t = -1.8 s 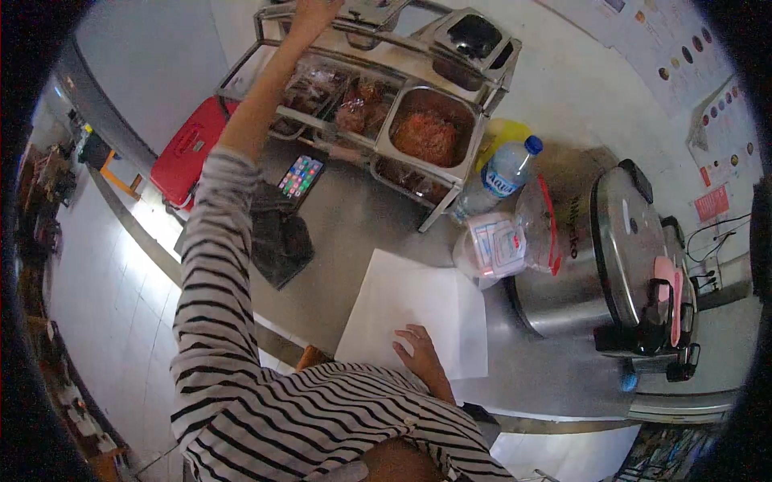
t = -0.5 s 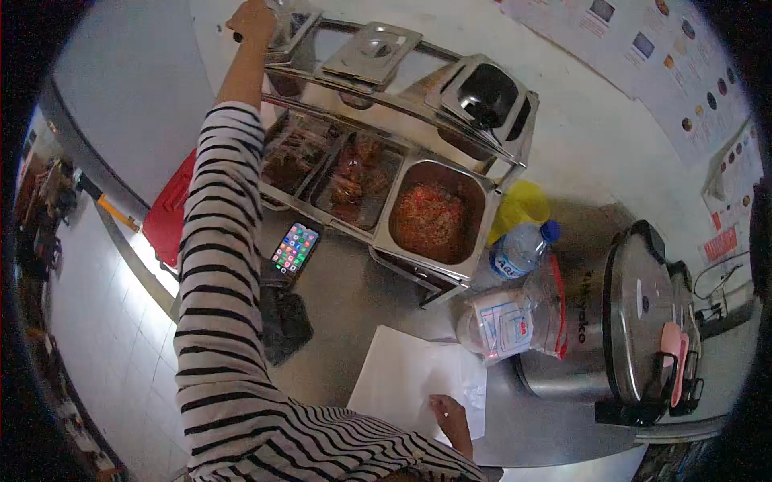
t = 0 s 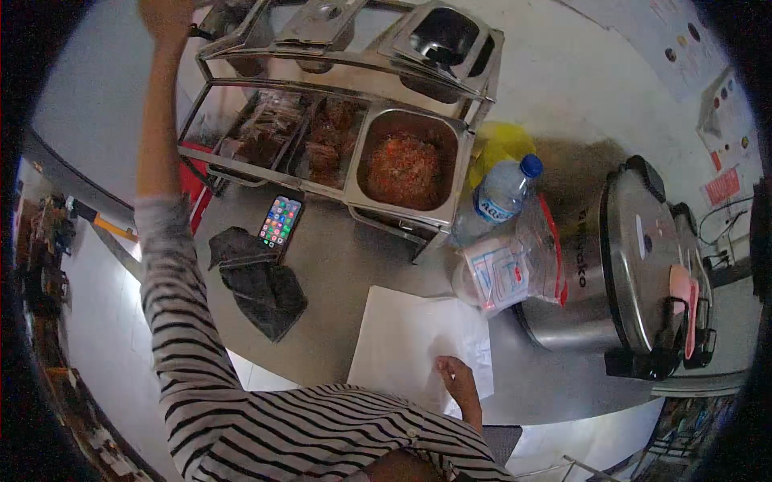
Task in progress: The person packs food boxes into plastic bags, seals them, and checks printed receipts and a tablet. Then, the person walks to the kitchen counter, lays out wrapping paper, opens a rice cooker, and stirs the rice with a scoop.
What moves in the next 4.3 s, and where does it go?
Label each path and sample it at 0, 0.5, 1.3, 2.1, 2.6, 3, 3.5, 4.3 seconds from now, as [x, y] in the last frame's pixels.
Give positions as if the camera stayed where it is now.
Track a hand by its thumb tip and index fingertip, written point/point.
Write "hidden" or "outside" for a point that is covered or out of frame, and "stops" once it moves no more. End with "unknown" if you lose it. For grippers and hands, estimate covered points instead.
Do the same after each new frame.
stainless steel food pan lid: [289, 45] [392, 144] [401, 164] hidden hidden hidden hidden hidden
white wrapping paper sheet: [421, 347] [421, 347] [421, 347] [422, 353] [453, 354] [515, 386] [469, 386] [412, 354]
right hand: [441, 364]/[442, 360] [445, 384]/[446, 377] [471, 374]/[478, 363] [478, 376]/[476, 374] [498, 387]/[502, 384] [540, 414]/[539, 406] [471, 399]/[466, 383] [453, 376]/[472, 371]

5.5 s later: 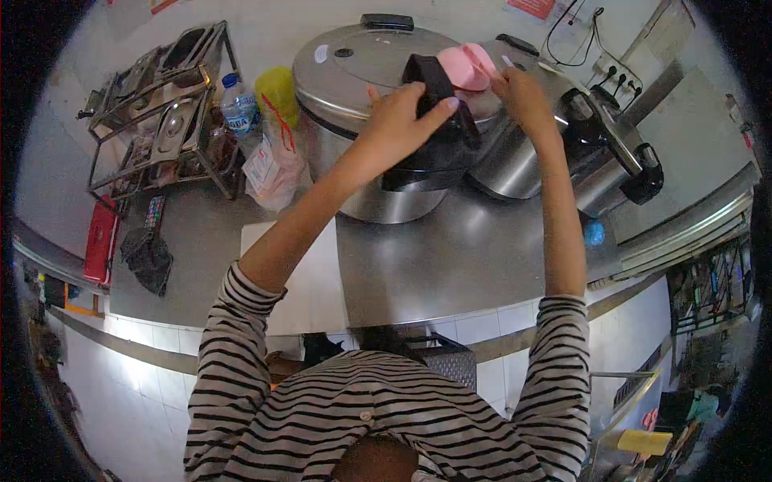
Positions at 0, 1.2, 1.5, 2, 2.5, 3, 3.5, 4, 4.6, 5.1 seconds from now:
pink plastic rice scoop: [468, 67] hidden hidden hidden hidden [386, 48] [384, 84] [379, 98] [368, 114] [351, 137]
large rice cooker's hinged lid: [384, 75] hidden hidden hidden outside outside stops

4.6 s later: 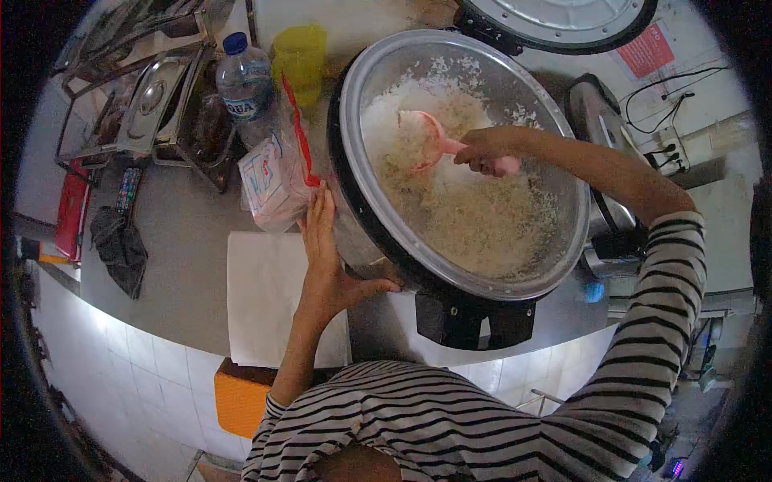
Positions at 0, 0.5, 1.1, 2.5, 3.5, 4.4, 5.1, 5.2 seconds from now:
pink plastic rice scoop: [432, 142] [407, 178] [453, 154] [467, 231] [476, 222] [438, 220] [454, 230] [449, 231]
left hand: [393, 287]/[325, 192] [397, 289]/[327, 193] [391, 289]/[325, 201] [373, 292]/[304, 222] [376, 287]/[309, 216] [380, 287]/[314, 216] [391, 291]/[321, 201] [391, 291]/[320, 202]
right hand: [456, 160]/[464, 163] [446, 197]/[454, 198] [491, 173]/[495, 163] [504, 221]/[510, 214] [521, 227]/[531, 226] [462, 218]/[468, 221] [491, 234]/[486, 235] [486, 234]/[482, 234]

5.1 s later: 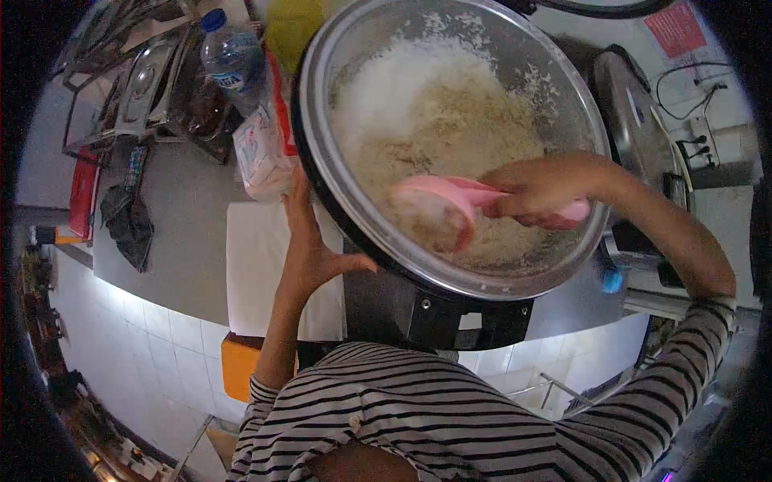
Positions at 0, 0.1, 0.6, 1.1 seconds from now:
pink plastic rice scoop: [444, 206] [440, 207] [488, 163] [634, 124]
left hand: [375, 270]/[299, 172] [374, 270]/[299, 173] [375, 264]/[304, 170] [239, 281]/[239, 257]
right hand: [486, 213]/[484, 213] [481, 214]/[479, 213] [534, 175]/[526, 191] [648, 210]/[621, 218]

